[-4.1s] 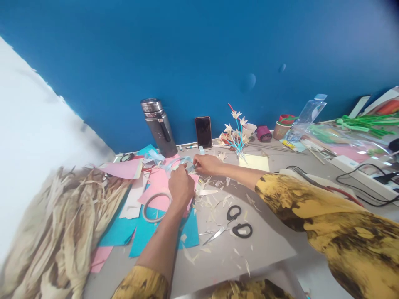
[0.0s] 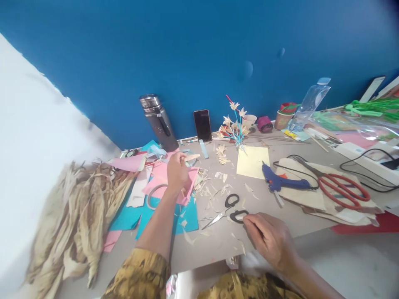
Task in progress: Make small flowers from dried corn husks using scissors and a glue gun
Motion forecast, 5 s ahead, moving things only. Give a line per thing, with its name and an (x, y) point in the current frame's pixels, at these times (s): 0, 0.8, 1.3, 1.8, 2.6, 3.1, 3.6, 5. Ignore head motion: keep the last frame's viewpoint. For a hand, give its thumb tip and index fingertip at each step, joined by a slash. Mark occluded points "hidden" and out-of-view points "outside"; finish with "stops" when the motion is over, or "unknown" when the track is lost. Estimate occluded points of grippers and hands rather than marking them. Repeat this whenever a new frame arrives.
long corn husk strip: (192, 157) (202, 162) (214, 171) (213, 167) hidden hidden hidden hidden
small corn husk petal: hidden hidden hidden hidden hidden (231, 186) (234, 177) (215, 174)
left hand: (181, 160)/(187, 159) (190, 163)/(193, 161) (203, 171)/(206, 171) (199, 168)/(204, 166) (220, 184)/(223, 188) (228, 184)/(226, 184) (240, 183)/(239, 184) (214, 171)/(212, 172)
right hand: (249, 222)/(245, 226) (249, 222)/(246, 227) (250, 222)/(246, 227) (249, 221)/(246, 228) (248, 222)/(246, 229) (240, 189)/(236, 189) (237, 182)/(236, 196) (221, 147)/(222, 141)

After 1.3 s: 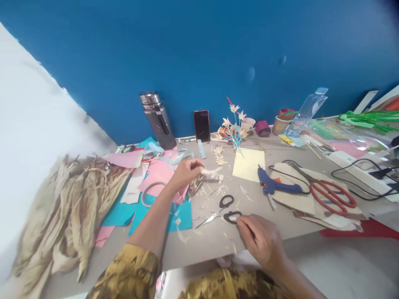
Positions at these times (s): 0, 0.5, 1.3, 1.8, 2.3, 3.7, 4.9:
small corn husk petal: hidden hidden hidden (227, 188) (230, 179) (212, 175) (223, 170)
left hand: (200, 171)/(203, 171) (196, 168)/(201, 166) (216, 184)/(219, 188) (224, 185)/(222, 185) (235, 185)/(235, 185) (211, 172)/(209, 172) (223, 174)/(219, 175)
right hand: (243, 223)/(239, 228) (242, 222)/(239, 228) (241, 223)/(238, 229) (236, 190)/(232, 190) (232, 183)/(231, 197) (219, 148)/(220, 142) (224, 170)/(225, 174)

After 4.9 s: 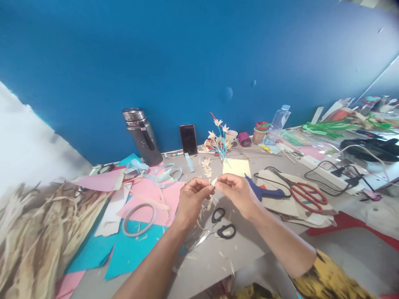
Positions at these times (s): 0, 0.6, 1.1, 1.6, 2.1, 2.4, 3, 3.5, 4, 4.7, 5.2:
small corn husk petal: (213, 183) (236, 195) (247, 205) (242, 199) (233, 188) (226, 192) (230, 189) (230, 182) (227, 189) (224, 189) (225, 190)
small corn husk petal: hidden hidden (207, 169) (204, 166) (223, 189) (221, 192) (215, 182) (225, 183) hidden hidden hidden
left hand: (214, 187)/(210, 189) (212, 194)/(214, 195) (203, 175)/(207, 177) (203, 168)/(202, 169) (218, 191)/(219, 190) (219, 193)/(219, 194) (213, 179)/(209, 180) (223, 185)/(222, 186) (227, 190)/(221, 192) (228, 194)/(222, 197) (229, 196)/(224, 200)
right hand: (215, 183)/(216, 187) (236, 195)/(237, 201) (248, 208)/(248, 214) (242, 200)/(242, 206) (234, 186)/(234, 191) (229, 192)/(230, 195) (234, 190)/(237, 193) (235, 182)/(235, 185) (229, 186)/(232, 191) (227, 190)/(229, 193) (227, 190)/(229, 193)

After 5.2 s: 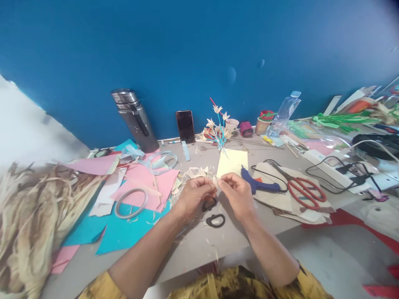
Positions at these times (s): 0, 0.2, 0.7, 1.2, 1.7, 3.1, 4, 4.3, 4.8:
small corn husk petal: (216, 181) (216, 181) (215, 180) (216, 182) (217, 182) (212, 176) (208, 176) (208, 176) (211, 177)
left hand: (219, 187)/(214, 191) (220, 188)/(215, 189) (218, 186)/(213, 191) (218, 186)/(214, 190) (219, 186)/(214, 191) (215, 182)/(210, 184) (213, 182)/(208, 184) (211, 183)/(207, 183) (215, 184)/(209, 186)
right hand: (219, 181)/(221, 184) (219, 181)/(221, 184) (218, 183)/(219, 185) (216, 182)/(220, 189) (217, 181)/(221, 186) (222, 177)/(223, 183) (225, 182)/(219, 182) (224, 186)/(217, 186) (224, 188)/(214, 184)

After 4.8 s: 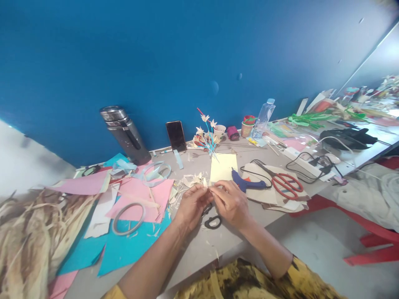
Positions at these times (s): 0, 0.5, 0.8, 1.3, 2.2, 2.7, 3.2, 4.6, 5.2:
blue glue gun: (244, 184) (244, 184) (244, 184) (244, 184) (240, 183) (236, 198) (230, 203) (230, 201) (234, 195)
small corn husk petal: (206, 183) (209, 185) (212, 188) (213, 189) (207, 187) stops
left hand: (210, 189)/(205, 192) (213, 191)/(209, 192) (215, 193)/(211, 194) (215, 193)/(211, 195) (203, 191)/(203, 195) stops
right hand: (218, 192)/(209, 189) (219, 192)/(211, 191) (222, 189)/(218, 191) (220, 187)/(220, 194) (252, 190)/(243, 181) (242, 201)/(234, 193) (230, 205)/(231, 203) (229, 205)/(234, 205) (238, 195)/(240, 196)

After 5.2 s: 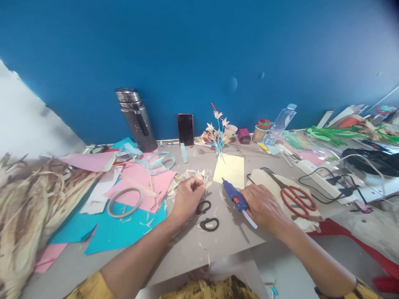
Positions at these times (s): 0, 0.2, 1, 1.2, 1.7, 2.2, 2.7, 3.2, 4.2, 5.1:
blue glue gun: (237, 199) (245, 188) (239, 182) (237, 180) (231, 175) stops
small corn husk petal: (208, 184) (208, 184) (209, 183) (209, 182) (212, 183) (213, 184) (212, 184) (211, 184) (210, 184) (215, 179)
left hand: (203, 189)/(204, 191) (204, 189)/(204, 190) (209, 188)/(206, 189) (209, 188)/(206, 189) (211, 190)/(208, 191) (211, 192)/(208, 193) (211, 193)/(208, 194) (213, 190)/(207, 195) (213, 189)/(209, 194) (210, 184)/(208, 183)
right hand: (241, 199)/(242, 201) (251, 193)/(249, 189) (217, 186)/(215, 191) (216, 186)/(216, 192) (214, 184)/(219, 187) (214, 183)/(219, 187) (213, 183)/(218, 188) (212, 183)/(218, 188) (212, 185)/(213, 188) (217, 179)/(221, 182)

